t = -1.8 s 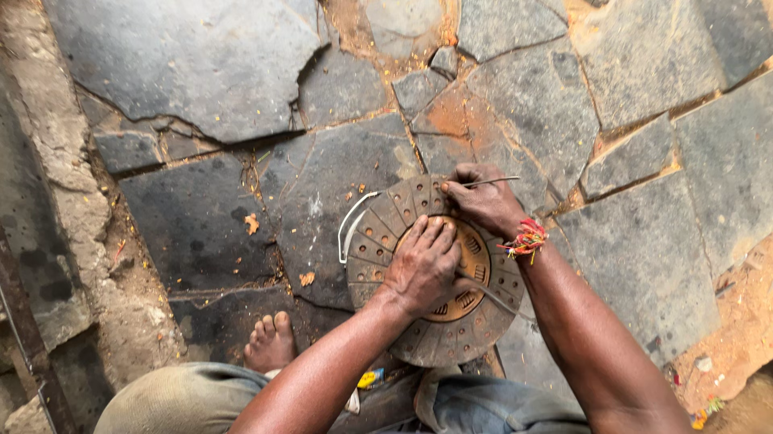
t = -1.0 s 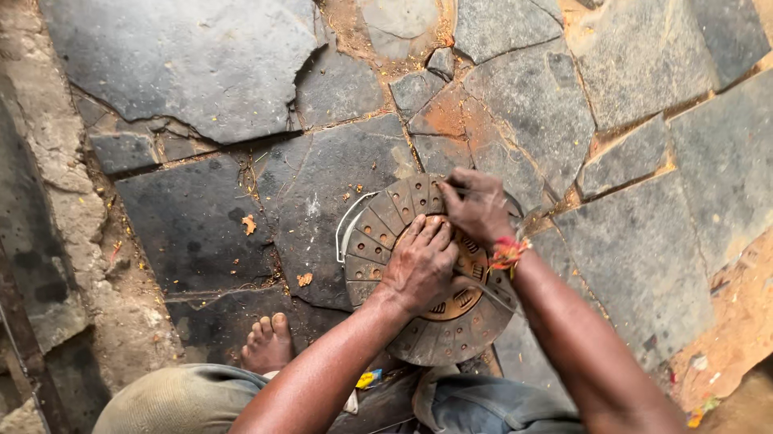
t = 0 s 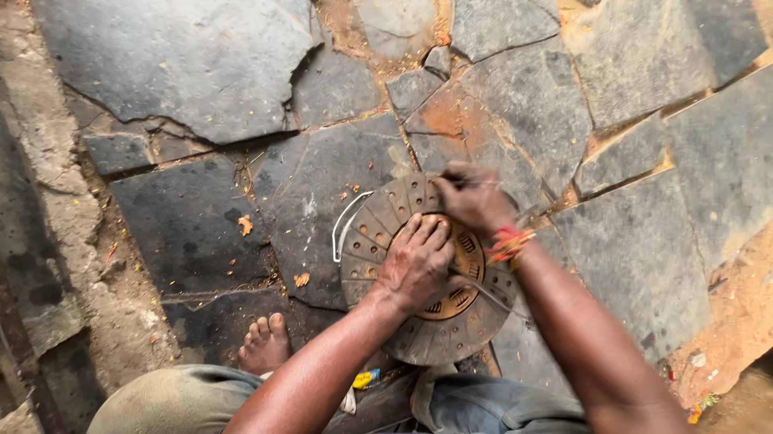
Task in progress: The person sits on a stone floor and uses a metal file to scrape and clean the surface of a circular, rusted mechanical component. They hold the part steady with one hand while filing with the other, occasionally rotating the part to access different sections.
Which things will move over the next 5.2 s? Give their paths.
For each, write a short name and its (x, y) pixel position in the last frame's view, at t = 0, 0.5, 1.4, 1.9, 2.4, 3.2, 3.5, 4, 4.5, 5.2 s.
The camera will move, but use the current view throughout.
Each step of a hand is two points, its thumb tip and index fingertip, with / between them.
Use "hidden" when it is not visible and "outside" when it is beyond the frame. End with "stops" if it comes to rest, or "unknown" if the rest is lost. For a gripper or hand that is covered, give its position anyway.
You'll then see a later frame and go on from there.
round rusty clutch disc: (430, 269) (431, 266) (428, 267) (430, 271) (428, 271) (428, 271) (424, 262) (422, 266) (419, 267) (434, 248)
thin pointed metal scraping tool: (470, 181) (467, 189) (462, 208) (475, 196) (469, 182) (494, 207) (508, 206) (499, 199) (483, 218) (458, 246)
long flat metal file: (487, 294) (489, 294) (484, 288) (491, 297) (488, 299) (487, 298) (489, 291) (484, 292) (482, 292) (504, 283)
left hand: (470, 290)/(450, 236) (470, 286)/(450, 238) (472, 286)/(450, 242) (470, 287)/(452, 235) (467, 288)/(448, 243) (470, 285)/(449, 241) (466, 278)/(447, 233) (464, 283)/(444, 239) (458, 283)/(444, 234) (444, 254)/(453, 215)
right hand: (441, 183)/(443, 195) (446, 185)/(449, 192) (438, 182)/(444, 195) (446, 186)/(446, 191) (444, 185)/(443, 190) (458, 192)/(464, 193) (476, 193)/(476, 196) (475, 197)/(479, 209) (471, 192)/(460, 188) (445, 224)/(451, 213)

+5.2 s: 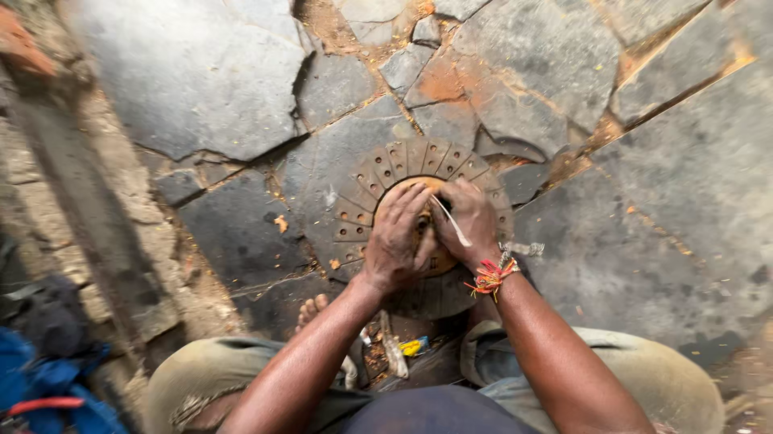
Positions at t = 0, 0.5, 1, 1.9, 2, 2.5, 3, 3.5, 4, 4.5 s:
thin pointed metal scraping tool: (451, 219) (425, 235) (383, 149) hidden hidden hidden (382, 143) hidden hidden hidden
long flat metal file: (507, 247) (495, 242) (494, 243) (486, 239) (487, 240) (486, 231) stops
left hand: (428, 230)/(426, 190) (418, 228)/(442, 192) (414, 152)/(407, 159) (411, 162)/(404, 168) (416, 166)/(411, 168) (400, 166)/(391, 172) (387, 156)/(381, 170) (395, 170)/(385, 183) (390, 155)/(385, 152) (393, 150)/(394, 161)
right hand: (432, 200)/(437, 189) (435, 226)/(445, 193) (384, 250)/(419, 198) (381, 258)/(411, 197) (380, 256)/(415, 197) (383, 260)/(408, 200) stops

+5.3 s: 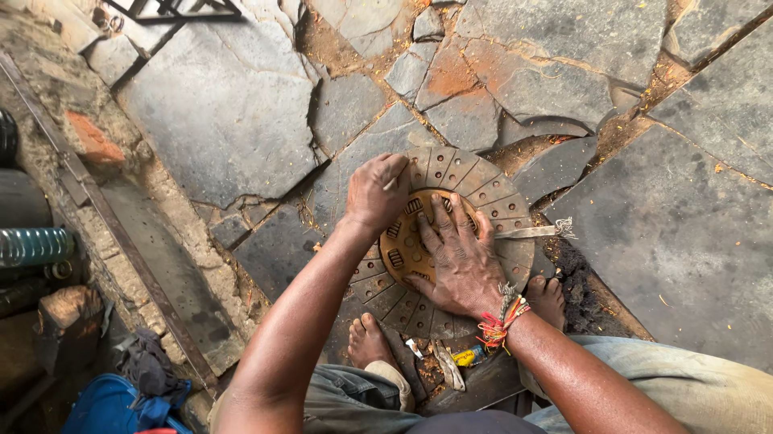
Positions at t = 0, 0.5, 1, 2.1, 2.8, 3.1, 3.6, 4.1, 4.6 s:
round rusty clutch disc: (438, 242) (437, 244) (438, 248) (439, 249) (443, 252) (446, 253) (442, 248) (423, 251) (426, 255)
thin pointed metal scraping tool: (394, 180) (382, 166) (386, 174) hidden (365, 171) (396, 186) (460, 218) (501, 184) (494, 190)
long flat metal file: (524, 233) (522, 231) (526, 229) (526, 224) (528, 223) (534, 224) (528, 222) (473, 240) (473, 244)
left hand: (406, 165)/(404, 176) (404, 163)/(406, 165) (395, 169)/(391, 186) (397, 160)/(398, 166) (395, 165)/(400, 170) (395, 220)/(398, 231) (447, 243)/(436, 232) (460, 263)/(442, 212) (453, 253)/(443, 215)
right hand: (411, 279)/(423, 218) (412, 279)/(423, 218) (414, 286)/(421, 222) (417, 287)/(421, 223) (424, 291)/(418, 224) (421, 279)/(423, 224) (446, 226)/(446, 219) (466, 183)/(471, 178) (460, 188)/(465, 186)

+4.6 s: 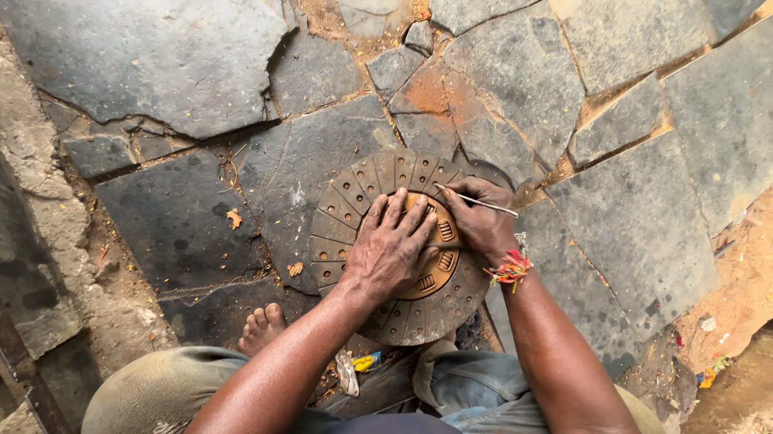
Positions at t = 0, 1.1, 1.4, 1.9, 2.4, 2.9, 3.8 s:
thin pointed metal scraping tool: (477, 201) (490, 195) (484, 201) (493, 198) (486, 200) (492, 196) (478, 210)
right hand: (446, 190)/(448, 189) (454, 181)/(457, 184) (453, 185)/(456, 188) (456, 185)/(461, 187) (456, 180)/(461, 184) (457, 183)/(465, 188) (452, 187)/(455, 192)

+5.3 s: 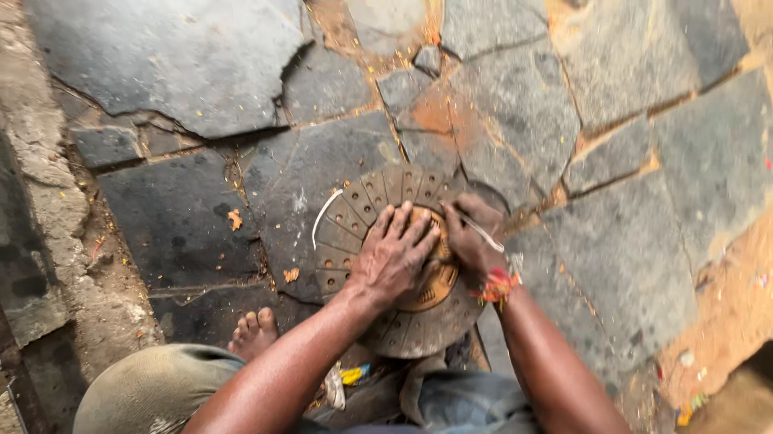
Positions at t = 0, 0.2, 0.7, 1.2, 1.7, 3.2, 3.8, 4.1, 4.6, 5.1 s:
round rusty clutch disc: (406, 260) (405, 259) (405, 257) (405, 257) (405, 258) (421, 285) (407, 270) (406, 261) stops
thin pointed metal scraping tool: (473, 227) (468, 226) (468, 221) (471, 205) (476, 182) hidden hidden (478, 187) (472, 198) (466, 182)
long flat metal file: (457, 262) (458, 260) (461, 259) (470, 258) (465, 259) (479, 282) (467, 273) (460, 266) (458, 263) (465, 265)
left hand: (438, 260)/(435, 225) (439, 262)/(435, 226) (437, 257)/(435, 223) (437, 259)/(433, 226) (438, 261)/(436, 227) (450, 284)/(449, 249) (437, 271)/(438, 238) stops
right hand: (447, 205)/(455, 207) (445, 204)/(452, 204) (446, 205)/(454, 206) (446, 199)/(453, 204) (447, 174)/(448, 175) (450, 193)/(452, 188) (445, 181)/(446, 190) (451, 177)/(451, 183) (444, 196)/(444, 198) (444, 196)/(448, 202)

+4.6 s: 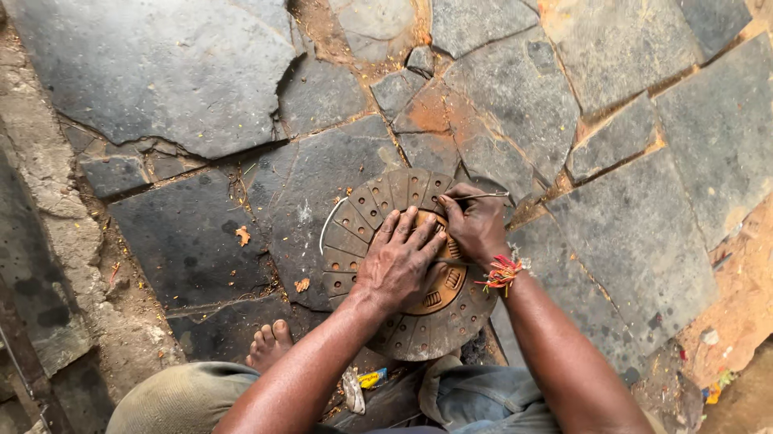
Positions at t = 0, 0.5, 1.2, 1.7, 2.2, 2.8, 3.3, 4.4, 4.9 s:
thin pointed metal scraping tool: (473, 197) (466, 180) (496, 212) (492, 220) (500, 215) (494, 234) (489, 250) (508, 248) (516, 253)
right hand: (445, 197)/(445, 198) (446, 196)/(450, 201) (464, 205)/(464, 203) (462, 208)/(464, 207) (469, 198)/(468, 205) (450, 230)/(455, 230) (468, 229)/(467, 236) (479, 244)/(481, 252) (481, 244)/(482, 243)

